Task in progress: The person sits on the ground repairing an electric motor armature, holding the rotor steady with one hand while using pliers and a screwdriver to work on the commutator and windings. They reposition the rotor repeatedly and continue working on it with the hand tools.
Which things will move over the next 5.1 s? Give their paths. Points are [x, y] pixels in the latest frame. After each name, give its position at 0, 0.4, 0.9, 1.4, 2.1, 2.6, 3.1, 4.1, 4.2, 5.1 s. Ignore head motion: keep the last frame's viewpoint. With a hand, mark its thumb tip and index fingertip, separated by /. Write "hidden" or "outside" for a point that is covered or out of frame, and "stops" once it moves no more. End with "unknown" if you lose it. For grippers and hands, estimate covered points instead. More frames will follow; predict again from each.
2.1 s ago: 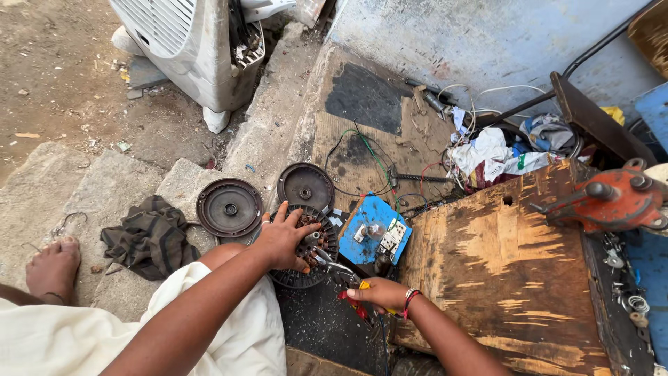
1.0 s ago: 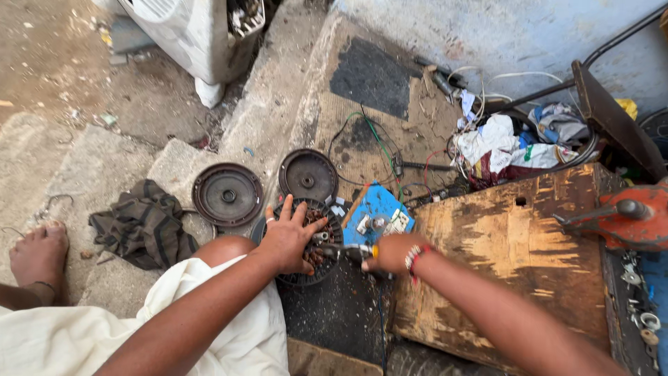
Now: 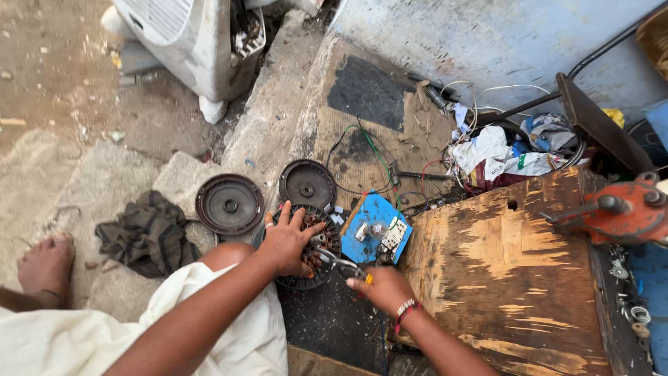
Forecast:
pliers with yellow and red handles: [349, 268] [344, 240] [346, 272] [345, 249] [357, 289] [358, 290] [358, 291] [358, 284] [358, 287] [351, 282]
left hand: [306, 279]/[324, 223] [305, 279]/[322, 225] [306, 278]/[323, 224] [307, 278]/[323, 223] [304, 278]/[323, 225] [302, 278]/[322, 221] [307, 277]/[314, 207] [302, 273]/[300, 210] stops
right hand: [347, 282]/[363, 277] [355, 254]/[372, 240] [342, 285]/[361, 294] [348, 264]/[371, 262] [356, 311]/[365, 294] [363, 310]/[370, 294] [365, 312]/[368, 299] [366, 305]/[368, 295] [363, 305]/[368, 294] [350, 302]/[363, 295]

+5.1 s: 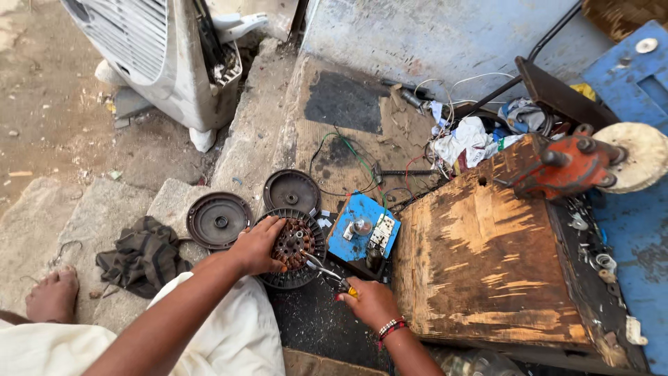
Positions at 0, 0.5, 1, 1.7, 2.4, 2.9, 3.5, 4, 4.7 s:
pliers with yellow and red handles: [336, 279] [338, 280] [337, 285] [338, 288] [326, 296] [332, 294] [338, 288] [334, 289] [343, 275]
left hand: [283, 272]/[283, 216] [285, 276]/[278, 217] [335, 275]/[333, 285] [337, 269]/[343, 287] [302, 240]/[295, 223] stops
right hand: [337, 299]/[349, 290] [340, 299]/[352, 291] [344, 303]/[354, 290] [348, 317]/[355, 304] [337, 323]/[321, 312] [338, 319]/[332, 316] [342, 312]/[350, 315] [330, 311]/[334, 316] [341, 295]/[349, 296]

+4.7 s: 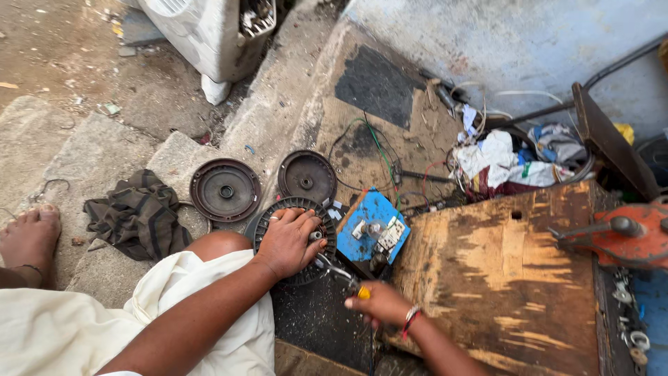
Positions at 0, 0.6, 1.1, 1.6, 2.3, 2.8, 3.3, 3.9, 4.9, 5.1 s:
pliers with yellow and red handles: [351, 282] [350, 258] [355, 271] [353, 271] [351, 254] [363, 273] [366, 277] [351, 249] [371, 295] [357, 303]
left hand: [323, 243]/[317, 220] [327, 262]/[310, 210] [322, 236]/[312, 203] [324, 235]/[321, 203] [313, 232]/[317, 213] [317, 239]/[321, 222] [325, 236]/[324, 224] [316, 244]/[326, 228] [325, 243]/[331, 227] [325, 243]/[330, 227]
right hand: [346, 303]/[353, 305] [366, 278]/[379, 269] [359, 291]/[372, 284] [357, 296]/[369, 286] [368, 274]/[380, 261] [397, 293]/[391, 273] [416, 298]/[404, 291] [384, 230]/[379, 247] [424, 317]/[405, 312] [389, 325]/[372, 318]

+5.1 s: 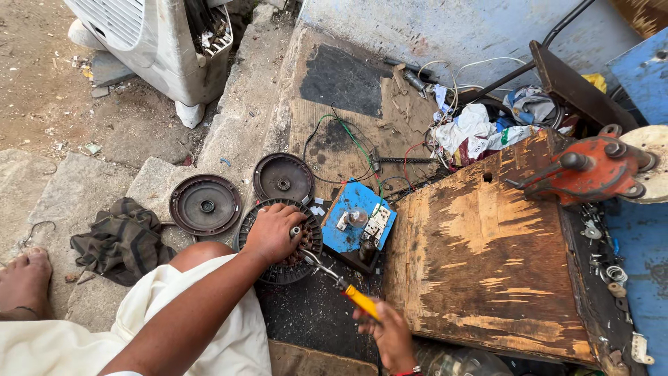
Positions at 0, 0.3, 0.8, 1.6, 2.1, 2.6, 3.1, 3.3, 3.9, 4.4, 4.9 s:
pliers with yellow and red handles: [345, 288] [344, 288] [341, 285] [344, 277] [337, 284] [338, 280] [340, 276] [343, 274] [343, 274] [349, 254] [333, 273]
left hand: [301, 233]/[304, 216] [302, 233]/[304, 216] [303, 235]/[305, 217] [302, 234]/[304, 216] [302, 236]/[304, 217] [304, 233]/[303, 215] [311, 229]/[302, 217] [313, 230]/[301, 216] [313, 228]/[302, 216] [303, 219]/[301, 212] [293, 223]/[293, 211]
right hand: [379, 304]/[363, 301] [359, 315]/[366, 316] [345, 308]/[355, 305] [351, 299]/[357, 293] [338, 301]/[346, 297] [339, 293]/[359, 305] [345, 293]/[366, 302] [353, 294]/[373, 299] [349, 292]/[352, 294] [356, 273]/[378, 271] [336, 296]/[356, 301]

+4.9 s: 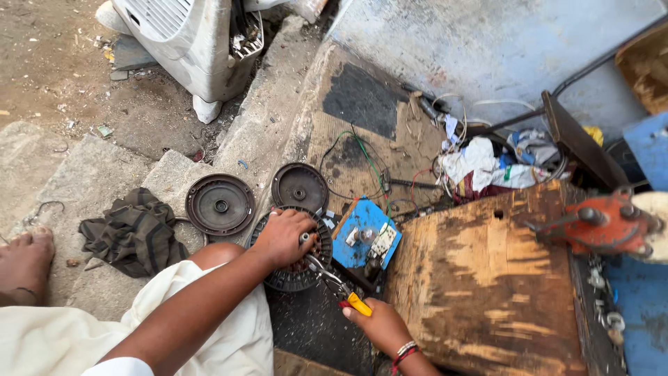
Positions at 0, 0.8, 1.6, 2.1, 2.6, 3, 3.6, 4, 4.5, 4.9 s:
pliers with yellow and red handles: [343, 289] [328, 303] [337, 291] [340, 276] [342, 260] [343, 286] [352, 278] [355, 257] [359, 248] [349, 311]
left hand: [314, 237]/[314, 225] [313, 233]/[305, 219] [300, 230]/[296, 211] [301, 237]/[297, 216] [295, 228]/[291, 212] [303, 235]/[298, 216] [302, 235]/[302, 219] [316, 241]/[316, 225] stops
right hand: [345, 312]/[363, 319] [322, 324]/[327, 330] [344, 314]/[360, 319] [347, 303]/[368, 308] [355, 284]/[377, 285] [359, 307]/[360, 295] [385, 297]/[376, 292] [395, 245]/[382, 254] [400, 219]/[389, 237] [393, 334]/[379, 327]

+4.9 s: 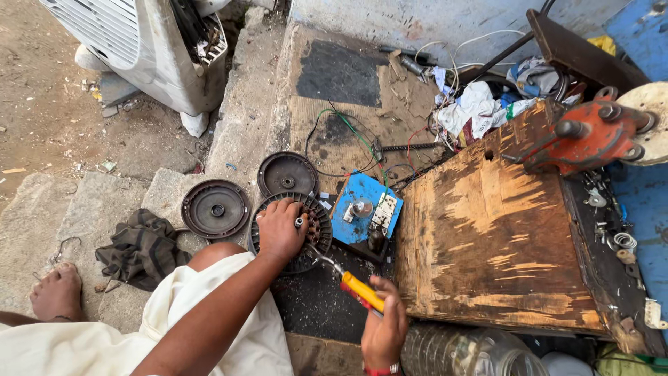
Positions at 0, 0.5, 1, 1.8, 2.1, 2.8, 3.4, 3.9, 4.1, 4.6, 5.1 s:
pliers with yellow and red handles: [347, 280] [333, 294] [332, 286] [343, 271] [352, 250] [348, 256] [349, 245] [347, 228] [359, 257] [343, 281] [339, 278]
left hand: [307, 216]/[301, 203] [306, 216]/[299, 203] [309, 215]/[299, 203] [306, 215]/[294, 201] [302, 215]/[295, 202] [300, 211]/[291, 197] [305, 223]/[296, 200] [317, 227]/[310, 206] [319, 224]/[310, 206] [318, 224]/[311, 204] [311, 222]/[304, 199]
right hand: [393, 295]/[379, 290] [330, 311]/[346, 313] [332, 309]/[338, 310] [344, 293]/[356, 294] [360, 271]/[380, 265] [346, 279]/[366, 277] [364, 267]/[384, 260] [366, 242]/[383, 225] [364, 278]/[385, 275] [346, 298]/[356, 291] [339, 293]/[354, 301]

